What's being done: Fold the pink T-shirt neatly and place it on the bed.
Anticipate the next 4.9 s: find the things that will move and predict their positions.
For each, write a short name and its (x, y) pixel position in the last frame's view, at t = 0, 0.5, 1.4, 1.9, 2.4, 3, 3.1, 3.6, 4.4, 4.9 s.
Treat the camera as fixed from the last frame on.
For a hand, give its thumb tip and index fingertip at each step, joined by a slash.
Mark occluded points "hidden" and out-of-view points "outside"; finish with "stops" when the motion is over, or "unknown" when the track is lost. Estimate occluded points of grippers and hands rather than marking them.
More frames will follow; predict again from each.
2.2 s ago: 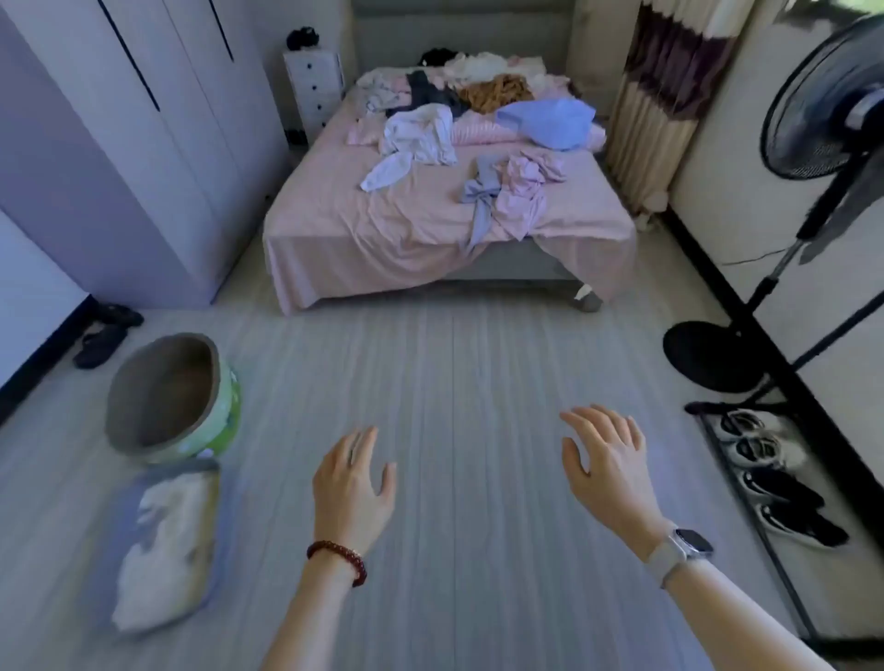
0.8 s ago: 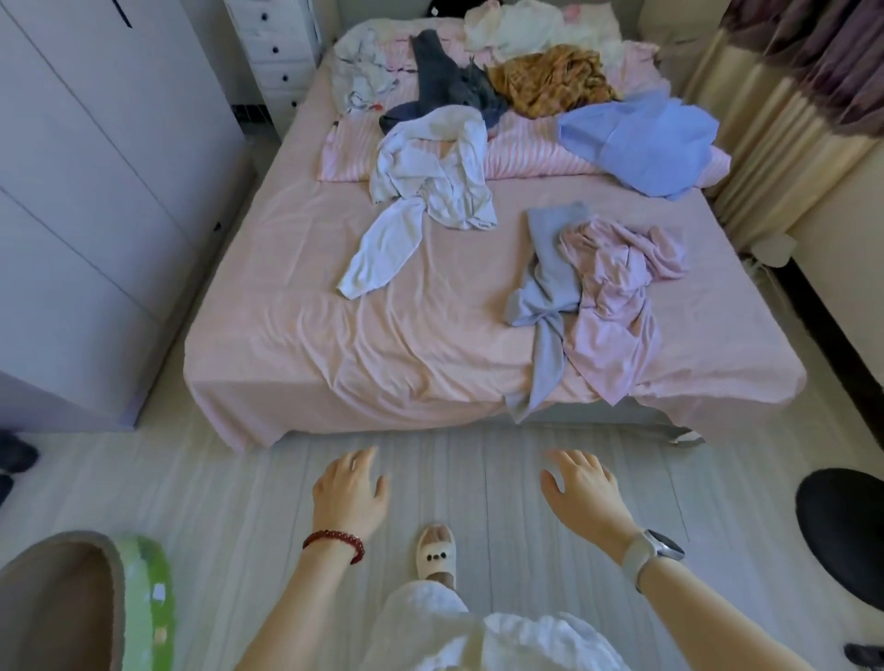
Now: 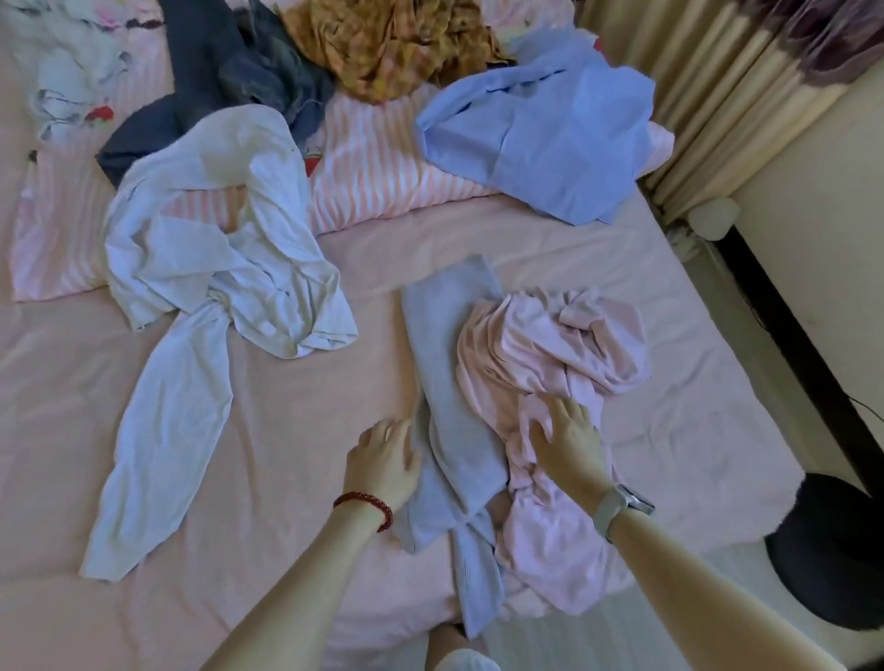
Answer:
pink T-shirt: (547, 408) (550, 414) (395, 470) (396, 450) (401, 472) (394, 493) (399, 481) (422, 491) (209, 655) hidden
left hand: (413, 446)/(407, 412) (459, 413)/(458, 379) (74, 551)/(75, 537) (179, 491)/(176, 478) (191, 489)/(189, 456) (297, 509)/(301, 486) (320, 470)/(320, 443) (474, 380)/(456, 372) outside unknown
right hand: (535, 422)/(540, 392) (520, 341)/(525, 350) (185, 532)/(185, 502) (261, 422)/(293, 392) (276, 497)/(273, 478) (421, 501)/(416, 482) (464, 467)/(465, 443) (492, 419)/(485, 426) (60, 417)/outside unknown

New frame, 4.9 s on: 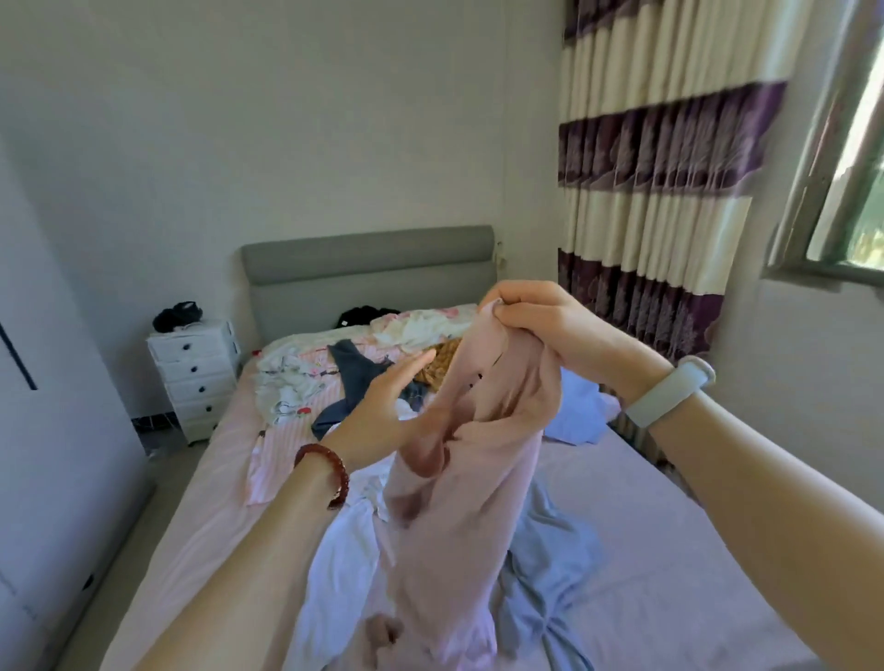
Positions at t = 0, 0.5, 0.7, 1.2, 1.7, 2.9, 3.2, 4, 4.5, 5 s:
pink T-shirt: (463, 505) outside outside outside outside (287, 621) (280, 627) (311, 566) (299, 595) (287, 602)
left hand: (450, 407)/(444, 349) (556, 670)/outside outside outside (134, 660)/(131, 659) (312, 599)/(308, 573) (354, 563)/(348, 541) (356, 516)/(362, 509) (299, 544)/(307, 558) (298, 556)/(296, 560)
right hand: (493, 314)/(486, 330) (819, 502)/(815, 528) (871, 565)/(840, 565) outside (436, 538)/(437, 539) (371, 556)/(380, 540) (412, 515)/(423, 500) (386, 466)/(386, 469) (352, 548)/(349, 540) (356, 554)/(351, 552)

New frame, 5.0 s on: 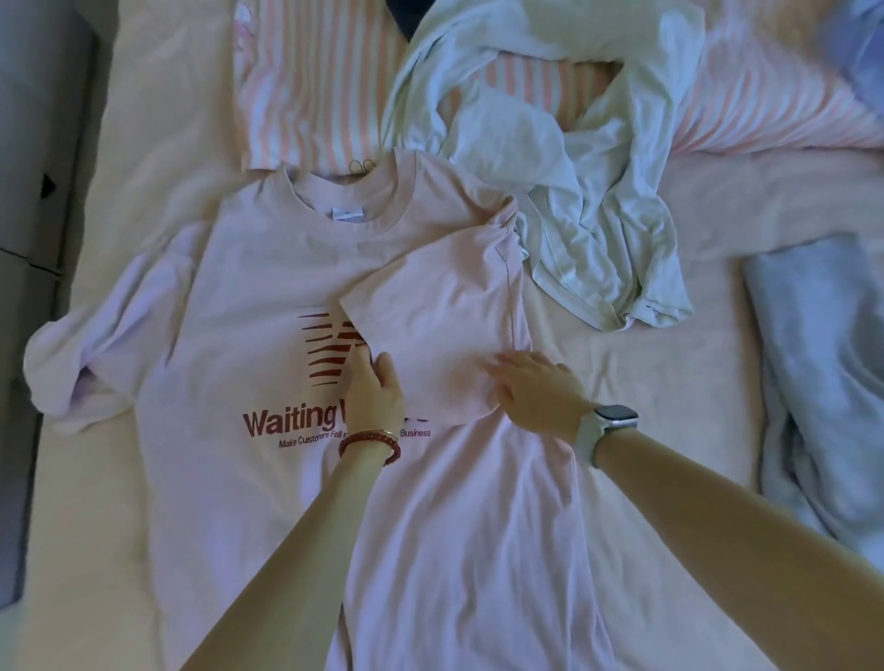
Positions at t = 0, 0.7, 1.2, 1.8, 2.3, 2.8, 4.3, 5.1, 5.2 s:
pink T-shirt: (366, 443) (361, 438) (358, 428) (353, 443) (310, 493) (301, 520) (260, 446) (202, 450) (192, 449)
left hand: (379, 354)/(378, 368) (390, 351)/(371, 342) (415, 293)/(406, 255) (210, 505)/(142, 502) outside outside (30, 391)/(42, 407) outside outside
right hand: (499, 374)/(480, 352) (519, 193)/(515, 190) (530, 393)/(525, 360) (294, 471)/(288, 436) (298, 639)/(284, 590) outside/(148, 631) (101, 348)/(69, 320) (29, 292)/(34, 301) outside

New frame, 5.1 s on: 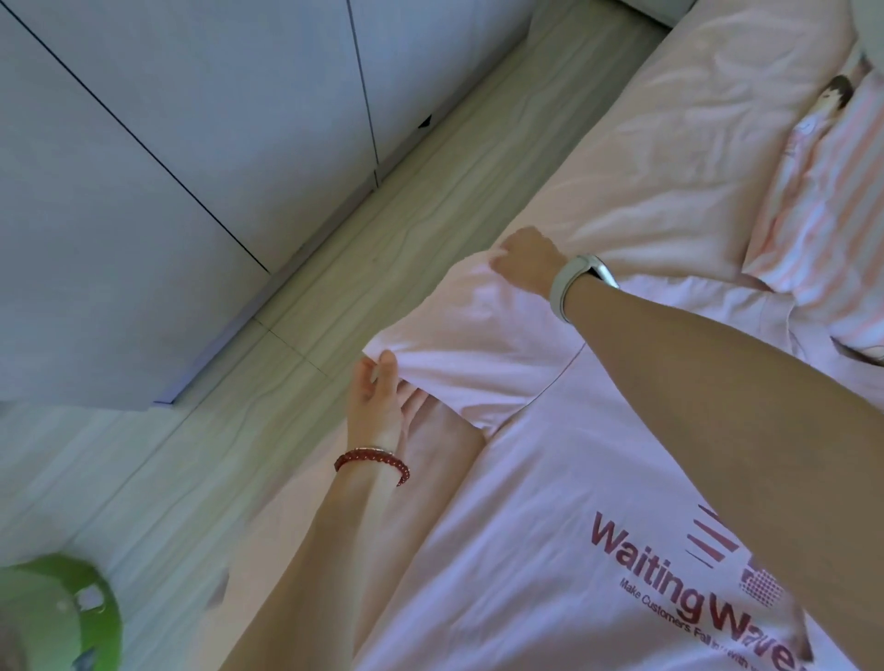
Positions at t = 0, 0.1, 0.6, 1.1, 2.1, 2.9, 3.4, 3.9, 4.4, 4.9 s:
pink T-shirt: (677, 595) (673, 589) (759, 650) outside outside outside (739, 624) (789, 654) outside outside
left hand: (391, 350)/(400, 344) (386, 351)/(394, 353) (448, 334)/(454, 343) (560, 588)/(594, 527) (651, 421)/(664, 378) (735, 473)/(759, 411) (774, 424)/(792, 388) (761, 324)/(749, 307) (630, 649)/(654, 627) outside
right hand: (496, 253)/(501, 266) (496, 219)/(490, 227) (613, 363)/(605, 328) (755, 469)/(745, 463) (713, 583)/(705, 566) outside outside outside outside outside

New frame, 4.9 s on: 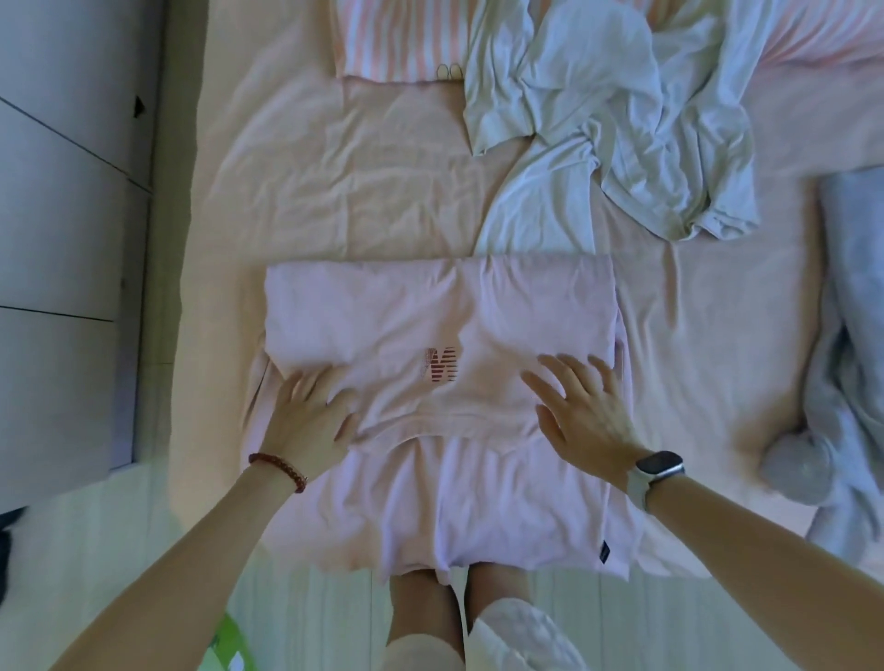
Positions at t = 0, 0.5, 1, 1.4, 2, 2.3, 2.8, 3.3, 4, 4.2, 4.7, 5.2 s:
pink T-shirt: (445, 415) (436, 414) (437, 410) (438, 404) (432, 293) (428, 354) (438, 383) (433, 387) (431, 387) (432, 388) (420, 396) (423, 386)
left hand: (348, 412)/(344, 409) (358, 363)/(348, 330) (341, 287)/(331, 251) (315, 281)/(303, 274) (249, 80)/(238, 89) (251, 240)/(256, 244) (265, 470)/(276, 467) (257, 402)/(253, 427) (230, 288)/(235, 297) (224, 300)/(213, 301) (516, 452)/(523, 395) (563, 467)/(571, 446)
right hand: (544, 400)/(532, 376) (551, 400)/(560, 376) (572, 293)/(581, 262) (578, 272)/(576, 259) (679, 80)/(678, 81) (638, 257)/(640, 252) (617, 475)/(608, 474) (450, 440)/(447, 396) (446, 337)/(443, 300) (504, 321)/(509, 290) (628, 325)/(630, 322) (648, 306)/(644, 302)

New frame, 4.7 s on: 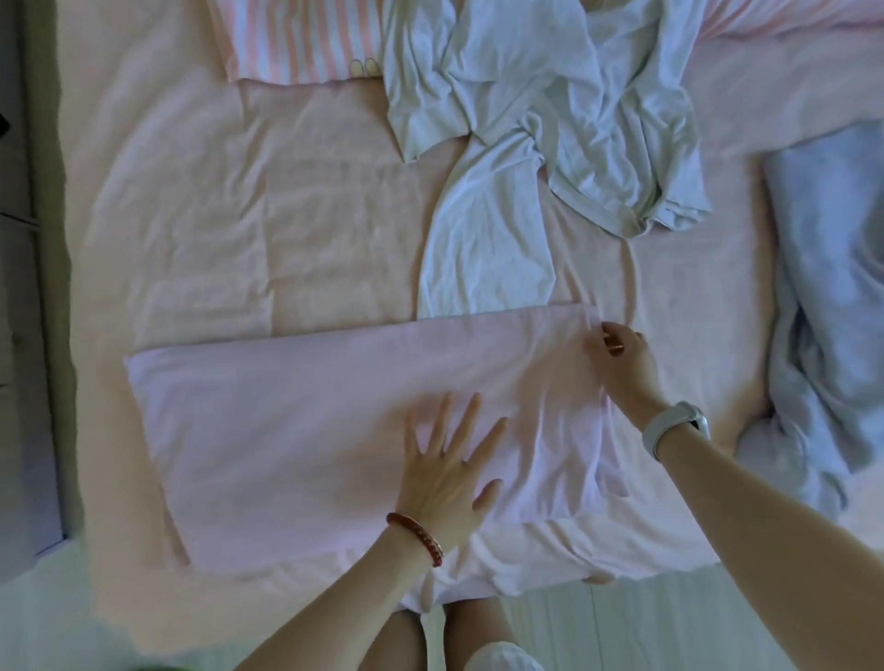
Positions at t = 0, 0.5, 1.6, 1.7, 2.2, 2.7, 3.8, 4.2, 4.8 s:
pink T-shirt: (380, 436) (376, 428) (393, 428) (384, 430) (363, 451) (284, 458) stops
left hand: (491, 489)/(492, 425) (543, 496)/(548, 468) (549, 395)/(560, 340) (523, 414)/(524, 357) (322, 425)/(324, 401) (160, 523)/(185, 532) (164, 522)/(149, 558) (157, 524)/(129, 503) (223, 425)/(169, 393)
right hand: (592, 332)/(593, 327) (610, 310)/(605, 305) (592, 438)/(604, 426) (581, 426)/(589, 425) (491, 428)/(488, 423) (235, 502)/(225, 472) (137, 365)/(154, 361) (156, 357)/(140, 336) (327, 393)/(316, 352)

